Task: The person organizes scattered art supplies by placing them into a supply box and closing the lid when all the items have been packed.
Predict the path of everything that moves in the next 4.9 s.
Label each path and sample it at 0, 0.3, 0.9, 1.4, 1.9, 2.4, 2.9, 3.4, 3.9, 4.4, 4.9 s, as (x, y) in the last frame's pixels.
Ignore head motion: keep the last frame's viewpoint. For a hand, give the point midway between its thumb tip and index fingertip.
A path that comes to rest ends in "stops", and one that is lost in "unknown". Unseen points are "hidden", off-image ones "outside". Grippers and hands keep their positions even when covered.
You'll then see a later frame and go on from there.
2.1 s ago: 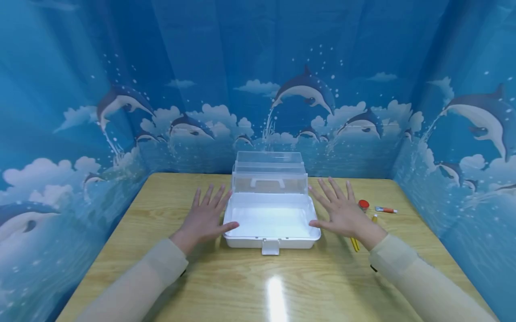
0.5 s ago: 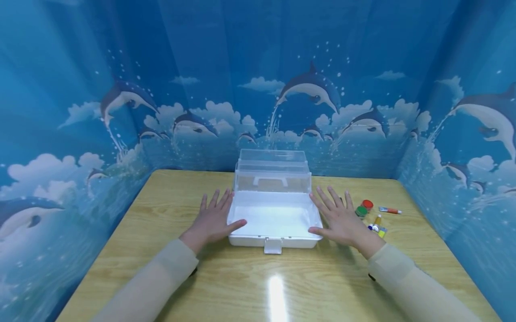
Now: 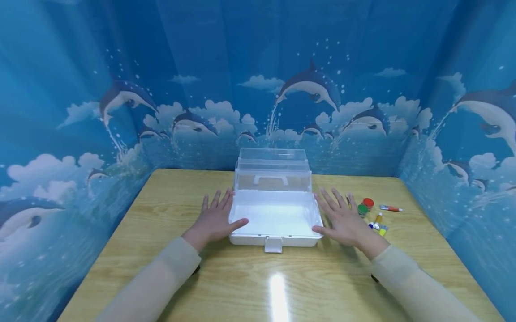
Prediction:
right hand: (313, 211) (316, 209) (327, 206) (335, 208) (339, 211) (342, 212) (344, 210) (345, 214) (345, 214) (344, 213) (345, 208)

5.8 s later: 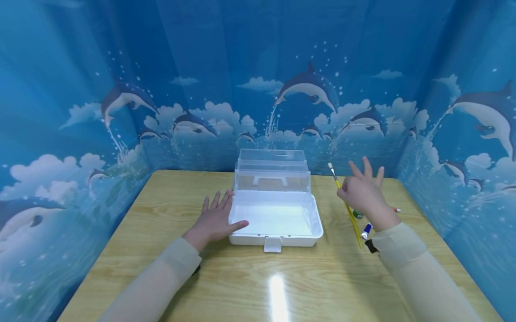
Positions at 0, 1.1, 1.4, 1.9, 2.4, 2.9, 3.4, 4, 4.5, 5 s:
yellow flat paintbrush: (347, 206) (314, 186) (300, 190) (285, 197) (280, 212) (276, 218) (276, 222) (274, 226) (273, 233) (273, 233)
right hand: (342, 196) (311, 181) (297, 185) (284, 196) (280, 213) (279, 222) (279, 225) (274, 229) stops

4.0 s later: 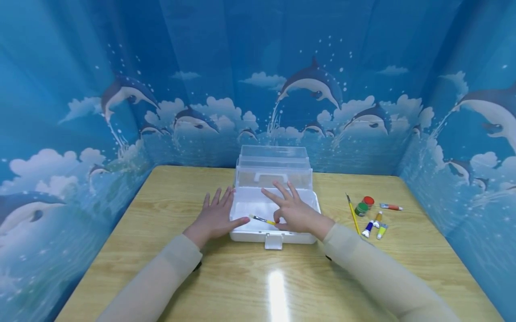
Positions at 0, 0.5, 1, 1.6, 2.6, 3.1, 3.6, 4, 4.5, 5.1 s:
right hand: (275, 227) (274, 229) (277, 227) (285, 224) (308, 217) (323, 210) (340, 204) (345, 203) (351, 207) (352, 215)

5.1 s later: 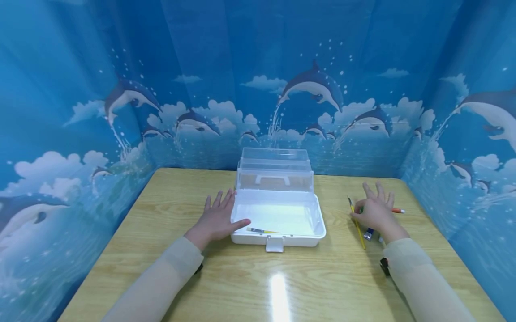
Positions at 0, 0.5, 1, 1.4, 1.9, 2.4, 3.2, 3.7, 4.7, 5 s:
yellow fine-tipped paintbrush: (356, 223) (357, 224) (354, 223) (351, 223) (349, 223) (351, 221) (350, 204) (343, 194) (307, 190) (300, 198)
right hand: (353, 218) (354, 220) (352, 219) (347, 211) (344, 212) (346, 214) (349, 201) (341, 191) (308, 188) (297, 194)

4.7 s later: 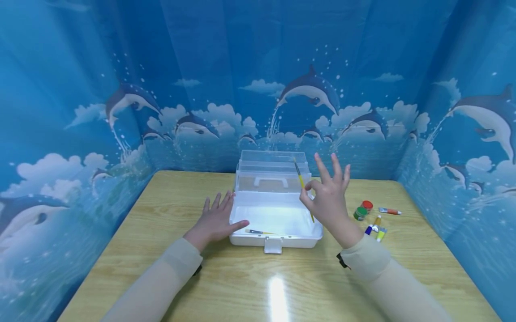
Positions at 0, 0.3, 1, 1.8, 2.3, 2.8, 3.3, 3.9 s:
yellow fine-tipped paintbrush: (304, 191) (297, 199) (284, 208) (285, 218) (283, 221) (279, 224) stops
right hand: (306, 189) (295, 195) (285, 207) (284, 219) (283, 222) stops

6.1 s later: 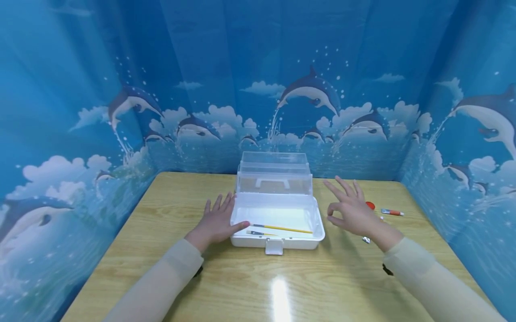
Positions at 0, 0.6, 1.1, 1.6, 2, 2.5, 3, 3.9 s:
dark purple paint tube: (366, 239) (366, 239) (366, 239) (366, 239) (366, 239) (369, 233) (365, 233) (361, 226)
right hand: (329, 221) (344, 222) (360, 223) (367, 230) (370, 234) (370, 237) (367, 237) (363, 231)

